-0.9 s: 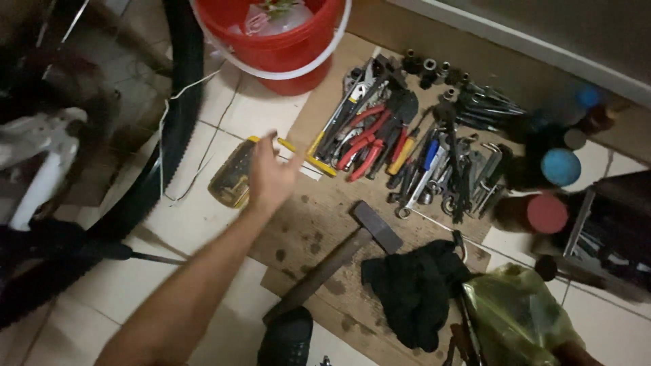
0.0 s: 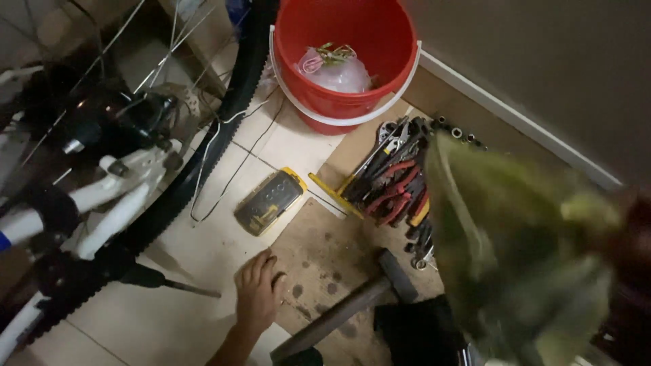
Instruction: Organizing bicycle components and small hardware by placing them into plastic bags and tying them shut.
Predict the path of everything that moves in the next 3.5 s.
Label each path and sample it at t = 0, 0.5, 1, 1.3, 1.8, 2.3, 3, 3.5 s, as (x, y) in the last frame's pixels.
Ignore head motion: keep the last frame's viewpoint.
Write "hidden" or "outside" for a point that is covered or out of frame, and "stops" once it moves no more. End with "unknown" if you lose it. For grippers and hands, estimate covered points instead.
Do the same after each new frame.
yellow-green plastic bag of parts: hidden (357, 27) (308, 4) (311, 24) (314, 39) (307, 44) (311, 42) (313, 46)

